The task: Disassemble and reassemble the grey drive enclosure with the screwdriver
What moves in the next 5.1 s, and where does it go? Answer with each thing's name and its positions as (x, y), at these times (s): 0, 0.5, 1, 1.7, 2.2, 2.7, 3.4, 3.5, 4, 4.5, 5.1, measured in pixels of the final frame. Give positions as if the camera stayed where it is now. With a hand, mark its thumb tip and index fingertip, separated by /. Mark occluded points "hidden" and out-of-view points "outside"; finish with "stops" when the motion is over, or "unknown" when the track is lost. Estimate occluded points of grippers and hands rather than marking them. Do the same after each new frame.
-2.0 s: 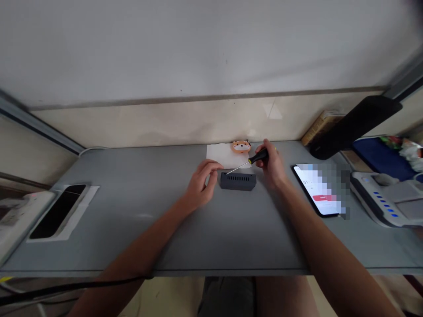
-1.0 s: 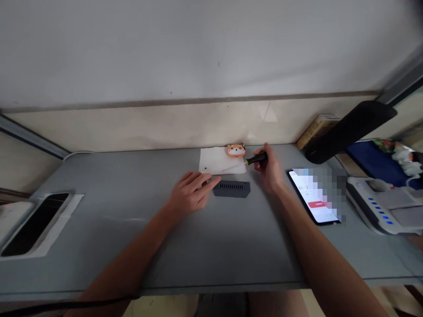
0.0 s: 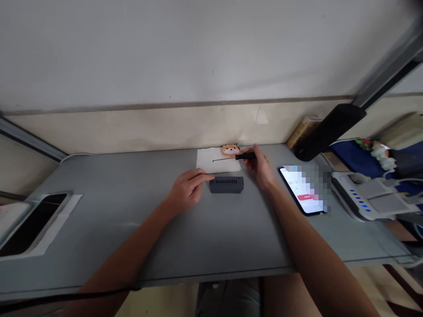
black and yellow screwdriver: (241, 157) (258, 158) (254, 159) (254, 159) (254, 159) (254, 158) (253, 159) (252, 161) (252, 161) (255, 157) (261, 155)
grey drive enclosure body: (227, 184) (227, 184) (215, 181) (217, 181) (216, 181) (217, 182) stops
left hand: (198, 179)/(214, 180) (189, 173)/(202, 178) (199, 177)/(213, 176) (214, 182)/(226, 173) (215, 181)/(226, 173) (216, 181)/(226, 173) (215, 182)/(226, 173) (215, 182)/(225, 173) (215, 182)/(227, 173) (216, 183)/(229, 175) (201, 170)/(210, 171)
right hand: (254, 141)/(242, 154) (267, 135)/(261, 154) (263, 139)/(257, 155) (262, 139)/(258, 154) (263, 140)/(259, 154) (262, 140)/(258, 154) (262, 139)/(257, 154) (262, 139)/(258, 154) (260, 140)/(256, 155) (261, 141)/(259, 153) (270, 135)/(264, 152)

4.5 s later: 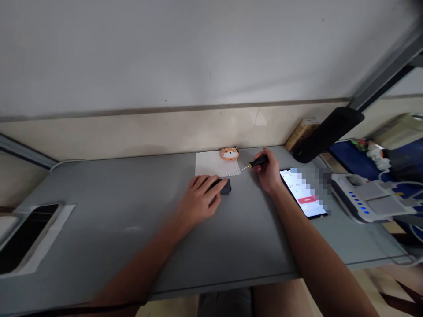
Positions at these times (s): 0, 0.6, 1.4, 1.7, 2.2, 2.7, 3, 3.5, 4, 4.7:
black and yellow screwdriver: (255, 162) (261, 159) (280, 187) (271, 207) (270, 207) (270, 212) (271, 215) (272, 217) (273, 216) (247, 219)
grey drive enclosure body: (218, 187) (220, 190) (222, 191) (220, 190) (223, 191) (224, 193) stops
left hand: (216, 190)/(229, 181) (201, 176)/(210, 177) (214, 192)/(213, 179) (211, 187)/(211, 177) (212, 187)/(213, 182) (213, 187)/(215, 184) (214, 188)/(215, 186) (213, 189)/(214, 186) (207, 185)/(213, 181) (204, 185)/(213, 185)
right hand: (261, 145)/(259, 158) (270, 140)/(264, 157) (297, 168)/(287, 183) (286, 192)/(269, 201) (284, 200)/(264, 205) (281, 202)/(266, 210) (288, 205)/(268, 212) (288, 209)/(266, 215) (291, 208)/(268, 214) (252, 216)/(242, 219)

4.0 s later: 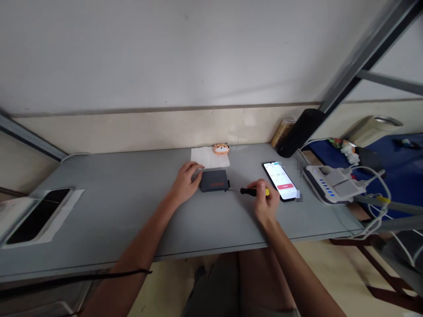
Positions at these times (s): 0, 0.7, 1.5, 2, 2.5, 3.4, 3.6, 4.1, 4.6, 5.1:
black and yellow screwdriver: (249, 191) (229, 195) (240, 187) (250, 182) (249, 182) (241, 157) (240, 162) (235, 164) (236, 170) (232, 173)
left hand: (199, 172)/(205, 170) (197, 172)/(204, 173) (216, 191)/(215, 188) (209, 171)/(209, 175) (199, 161)/(200, 162) (210, 181)/(214, 166) (205, 176)/(216, 166) (206, 173)/(217, 170) (205, 171)/(217, 174) (214, 176)/(213, 182)
right hand: (261, 181)/(247, 192) (232, 191)/(226, 196) (254, 174)/(241, 186) (264, 169)/(250, 180) (265, 169)/(252, 180) (249, 136)/(241, 155) (242, 147)/(238, 164) (239, 149)/(233, 166) (238, 150)/(234, 169) (234, 152)/(232, 170)

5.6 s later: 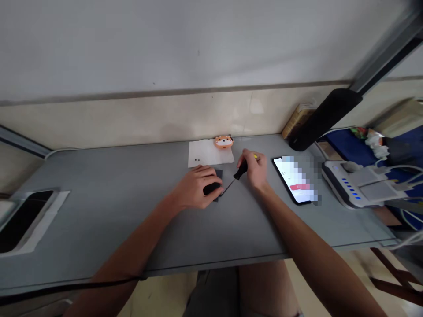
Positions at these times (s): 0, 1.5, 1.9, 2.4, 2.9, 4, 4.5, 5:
black and yellow screwdriver: (240, 172) (261, 153) (261, 156) (250, 169) (229, 172) (235, 170) (233, 170) (231, 170)
grey enclosure cover: (213, 184) (210, 184) (215, 181) (218, 177) (223, 176) (236, 176) stops
left hand: (223, 187)/(222, 187) (206, 179)/(211, 167) (211, 180)/(210, 177) (214, 193)/(212, 174) (212, 196)/(214, 167) (213, 186)/(219, 172) (213, 186)/(216, 180) (213, 187)/(216, 181)
right hand: (245, 148)/(240, 167) (277, 137)/(268, 147) (277, 135)/(264, 152) (262, 152)/(248, 171) (236, 155)/(229, 173) (245, 156)/(234, 172) (245, 154)/(234, 170) (240, 153)/(231, 171)

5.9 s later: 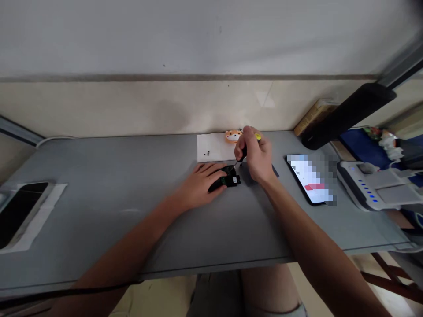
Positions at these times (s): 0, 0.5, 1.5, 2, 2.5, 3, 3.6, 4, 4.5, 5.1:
black and yellow screwdriver: (244, 153) (247, 153) (245, 151) (244, 148) (250, 144) (243, 142) (245, 144) stops
right hand: (246, 123)/(244, 149) (250, 123)/(249, 150) (254, 125)/(251, 141) (257, 123)/(255, 139) (265, 116)/(253, 135) (251, 121)/(246, 133) (254, 122)/(248, 135) (263, 113)/(249, 137) (266, 112)/(248, 141) (259, 119)/(251, 136)

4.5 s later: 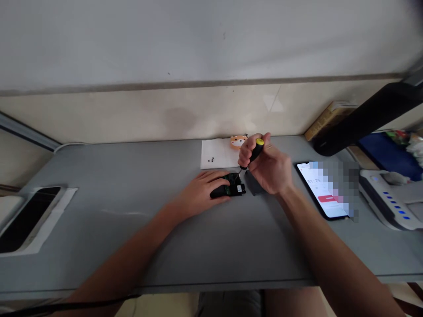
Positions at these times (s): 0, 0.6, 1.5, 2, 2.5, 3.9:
right hand: (273, 118)/(254, 149) (265, 126)/(256, 143) (272, 121)/(256, 143) (258, 130)/(249, 145) (266, 127)/(257, 147) (257, 144)/(248, 163)

